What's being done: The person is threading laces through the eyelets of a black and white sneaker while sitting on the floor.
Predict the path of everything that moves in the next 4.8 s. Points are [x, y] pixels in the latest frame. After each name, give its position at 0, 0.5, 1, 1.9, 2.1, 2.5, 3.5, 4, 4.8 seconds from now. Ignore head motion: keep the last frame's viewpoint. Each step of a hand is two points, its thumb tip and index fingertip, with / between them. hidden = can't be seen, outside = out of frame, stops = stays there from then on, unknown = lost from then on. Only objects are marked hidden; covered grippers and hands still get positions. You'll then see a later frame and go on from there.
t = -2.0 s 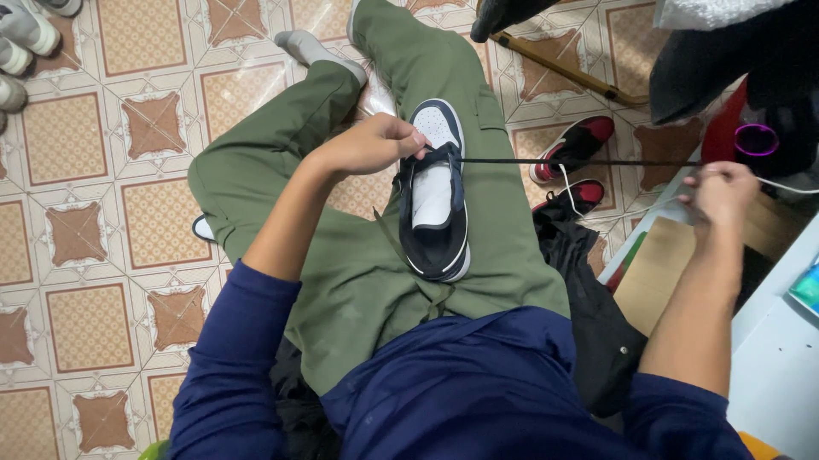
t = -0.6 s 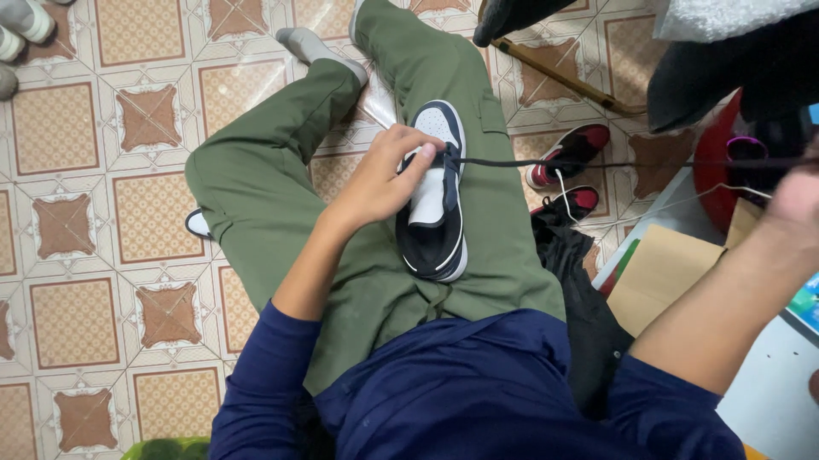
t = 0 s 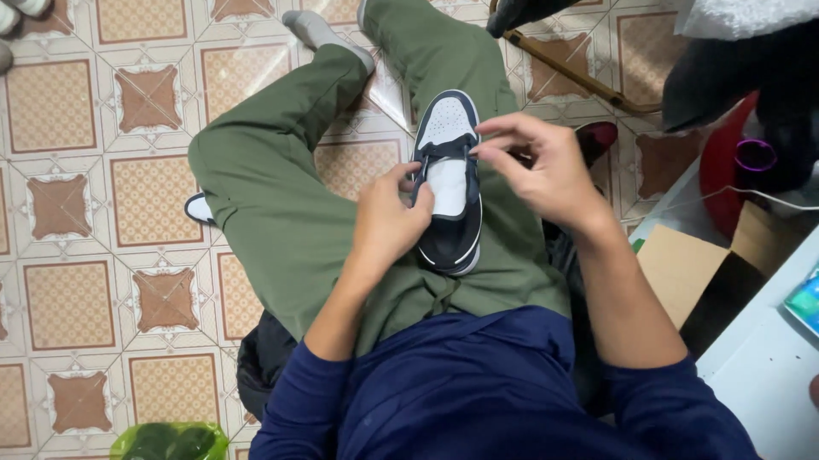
black and white sneaker: [448, 183] [465, 177] [471, 176] [469, 183] [467, 184] [467, 180] [469, 169] stops
black shoelace: [452, 149] [434, 156] [444, 148] [450, 152] [447, 153] [432, 155] [413, 173] [414, 172] [461, 146]
left hand: [428, 190]/[418, 170] [430, 196]/[436, 166] [436, 192]/[440, 164] [441, 167]/[445, 159] [437, 162]/[440, 165] [382, 146]/[388, 150] [177, 219]/[182, 219] [182, 220]/[186, 218] [435, 176]/[444, 151]
right hand: [482, 153]/[477, 126] [454, 161]/[454, 151] [460, 159]/[462, 152] [465, 171]/[470, 159] [459, 170]/[465, 154] [460, 161]/[464, 146] [477, 145]/[466, 129] [494, 156]/[491, 135] [487, 167]/[483, 157]

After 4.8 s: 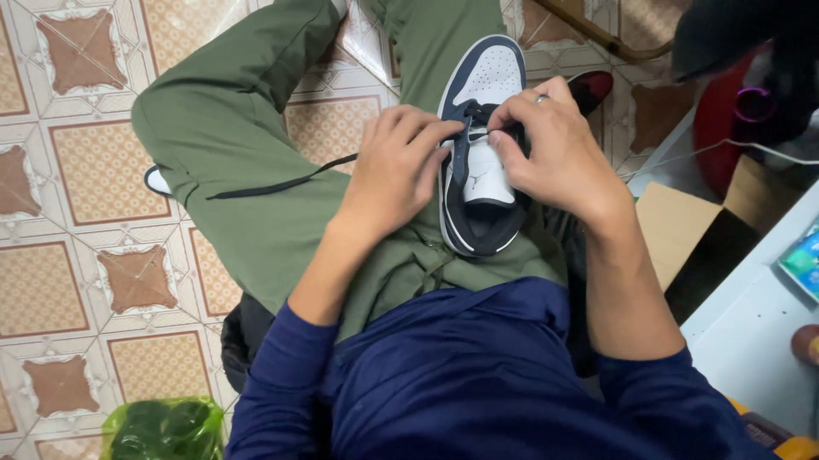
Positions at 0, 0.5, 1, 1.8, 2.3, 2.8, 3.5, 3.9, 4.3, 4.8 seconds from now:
black and white sneaker: [481, 149] [480, 154] [475, 150] [470, 151] stops
black shoelace: [471, 119] [467, 123] [472, 121] [440, 131] [439, 133] [449, 129] [432, 137] [450, 125] stops
left hand: [442, 153]/[454, 125] [450, 146]/[460, 127] [438, 147]/[453, 124] [407, 133]/[408, 151] [418, 154]/[428, 126] [439, 146]/[443, 139] [407, 137]/[407, 151] [439, 141]/[431, 151] [441, 133]/[433, 160] [431, 134]/[426, 160]
right hand: [499, 142]/[495, 131] [486, 139]/[482, 139] [506, 116]/[496, 123] [473, 128]/[478, 131] [462, 144]/[460, 140] [470, 138]/[470, 143] [469, 134]/[468, 124] [463, 149]/[462, 139] [468, 141]/[469, 139] [470, 141]/[477, 140]

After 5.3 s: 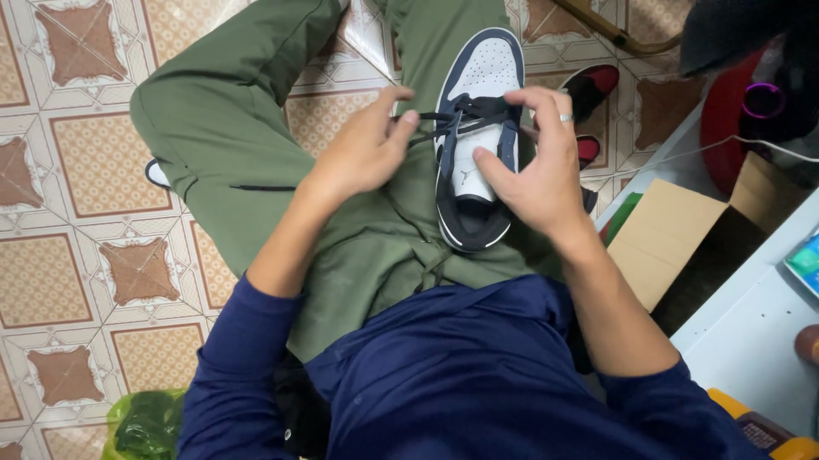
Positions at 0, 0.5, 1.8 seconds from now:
black shoelace: [456, 120] [466, 118] [430, 142]
left hand: [409, 120]/[409, 104] [437, 116]/[432, 132] [285, 331]/[272, 362]
right hand: [482, 154]/[506, 100] [487, 175]/[514, 132] [507, 178]/[516, 144]

